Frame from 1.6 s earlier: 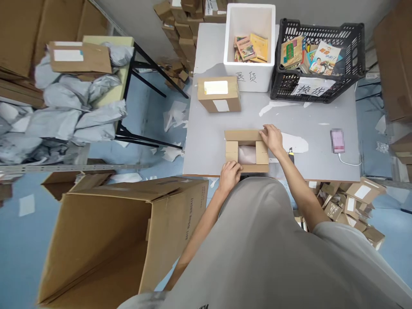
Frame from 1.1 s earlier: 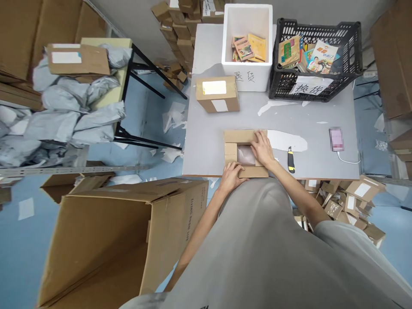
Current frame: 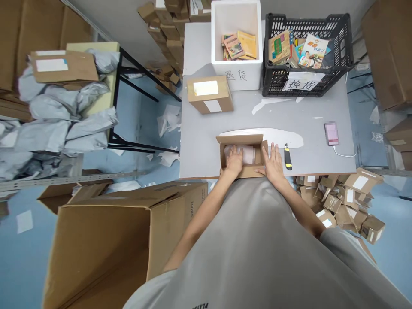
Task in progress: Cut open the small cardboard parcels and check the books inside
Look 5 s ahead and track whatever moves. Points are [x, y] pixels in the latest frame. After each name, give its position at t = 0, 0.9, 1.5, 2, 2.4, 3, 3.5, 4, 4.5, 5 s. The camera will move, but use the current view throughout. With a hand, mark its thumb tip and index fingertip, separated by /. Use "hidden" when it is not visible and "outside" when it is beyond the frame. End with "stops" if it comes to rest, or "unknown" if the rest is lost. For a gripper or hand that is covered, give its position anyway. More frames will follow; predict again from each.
white foam wrapping sheet: [243, 154] [240, 151] [240, 153] [243, 153] [243, 153] [243, 153] [244, 153] [229, 143] [223, 156] [209, 168]
left hand: [241, 161]/[243, 152] [231, 154]/[233, 153] [231, 155]/[234, 153] [238, 154]/[241, 153] [242, 157]/[244, 150] [244, 161]/[244, 153] [241, 156]/[240, 155] [233, 159]/[236, 159] [216, 169]/[223, 164] [222, 175]/[218, 177]
right hand: [253, 171]/[262, 147] [259, 162]/[260, 146] [257, 159]/[258, 145] [257, 159]/[259, 145] [260, 161]/[262, 146] [260, 161]/[261, 148] [261, 164]/[261, 152] [250, 161]/[250, 146] [244, 168]/[237, 162] [211, 177]/[215, 172]

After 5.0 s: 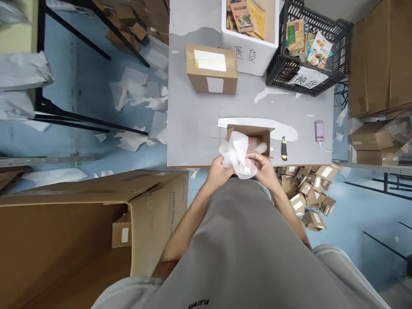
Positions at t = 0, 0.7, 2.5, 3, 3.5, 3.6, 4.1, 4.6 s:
white foam wrapping sheet: [239, 155] [265, 138] [276, 123] stops
small pink book with waterfall cover: hidden hidden [245, 145] [250, 141] [258, 133] [262, 122] [257, 113] [252, 125]
left hand: [243, 164]/[234, 165] [271, 145]/[263, 138] [244, 143]/[238, 142] unknown
right hand: [242, 165]/[239, 160] [270, 146]/[269, 131] [268, 144]/[268, 146] [268, 142]/[267, 144] [276, 135]/[277, 144] [279, 133]/[277, 143] [282, 127]/[272, 130] [264, 132]/[260, 130]

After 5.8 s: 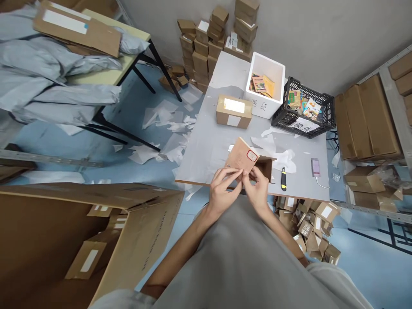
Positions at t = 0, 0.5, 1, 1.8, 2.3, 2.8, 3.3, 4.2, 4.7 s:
small pink book with waterfall cover: [242, 158] [242, 166] [247, 160] [243, 166] [241, 159] [253, 166] [251, 174] [244, 173] [243, 170]
left hand: [239, 177]/[242, 170] [231, 172]/[229, 173] [241, 178]/[245, 174] [235, 171]/[233, 170] [237, 169]/[234, 167] [243, 171]/[241, 164] [240, 173]/[238, 172] [233, 171]/[232, 172] [230, 168]/[230, 169]
right hand: [242, 171]/[241, 168] [250, 169]/[249, 162] [241, 180]/[240, 169] [256, 168]/[251, 166] [255, 171]/[252, 163] [263, 170]/[256, 169] [261, 174]/[255, 170] [256, 172]/[253, 175] [255, 174]/[251, 171]

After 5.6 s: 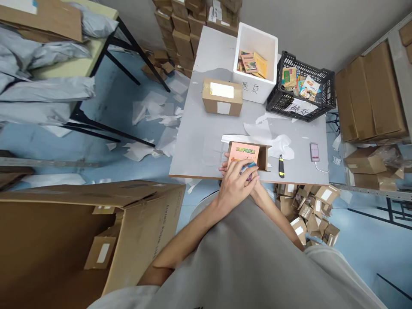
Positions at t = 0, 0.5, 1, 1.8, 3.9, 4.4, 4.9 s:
small pink book with waterfall cover: [243, 160] [237, 152] [223, 160] [237, 152] [237, 160] [255, 60] [250, 68]
left hand: [254, 174]/[259, 168] [227, 156]/[227, 153] unknown

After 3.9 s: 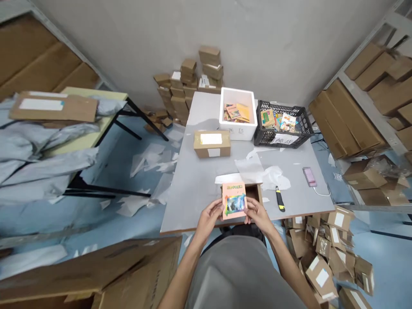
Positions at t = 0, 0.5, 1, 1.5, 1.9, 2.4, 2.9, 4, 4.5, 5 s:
small brown cardboard parcel box: [248, 197] [248, 197] [248, 197] [248, 197] [248, 197] [248, 197] [248, 197] [242, 199] [243, 196] [246, 208]
white foam wrapping sheet: [263, 173] [263, 173] [259, 173] [264, 166] [257, 165] [244, 194] [235, 205] [244, 198] [244, 198] [246, 207]
small pink book with waterfall cover: [234, 200] [236, 111] [234, 115] stops
left hand: [225, 204]/[225, 200] [228, 126]/[221, 116] [227, 171]/[223, 169] [230, 169]/[227, 166] [251, 196]/[241, 165] [235, 201]/[231, 195] [235, 209]/[234, 202] [224, 205]/[219, 195] [232, 206]/[219, 190] [219, 216]/[219, 214]
right hand: [243, 209]/[241, 198] [257, 130]/[256, 128] [262, 179]/[272, 172] [267, 174]/[266, 174] [267, 175]/[266, 175] [258, 203]/[257, 193] [239, 215]/[240, 196] [253, 197]/[254, 189] [258, 204]/[262, 197] [270, 222]/[270, 224]

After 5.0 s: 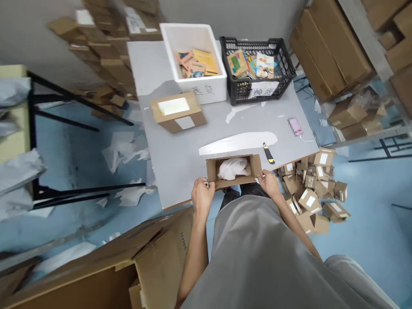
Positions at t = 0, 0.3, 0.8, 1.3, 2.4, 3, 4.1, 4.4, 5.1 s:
small brown cardboard parcel box: [233, 170] [259, 175] [317, 169] [367, 174] hidden hidden hidden hidden hidden
white foam wrapping sheet: [233, 169] [259, 179] [317, 170] [367, 168] hidden hidden hidden hidden hidden
left hand: [208, 183]/[208, 182] [234, 179]/[233, 179] [304, 164]/[302, 163] [354, 172]/[357, 172] [270, 205]/[270, 204] [179, 301]/[180, 295] outside outside/[169, 307] [156, 306]/[160, 301]
right hand: [259, 176]/[260, 177] [283, 188]/[282, 191] [328, 183]/[329, 186] [375, 191]/[370, 192] [277, 187]/[271, 184] [179, 285]/[180, 276] [140, 295]/[150, 283] [144, 292]/[154, 281] [142, 293]/[145, 284]

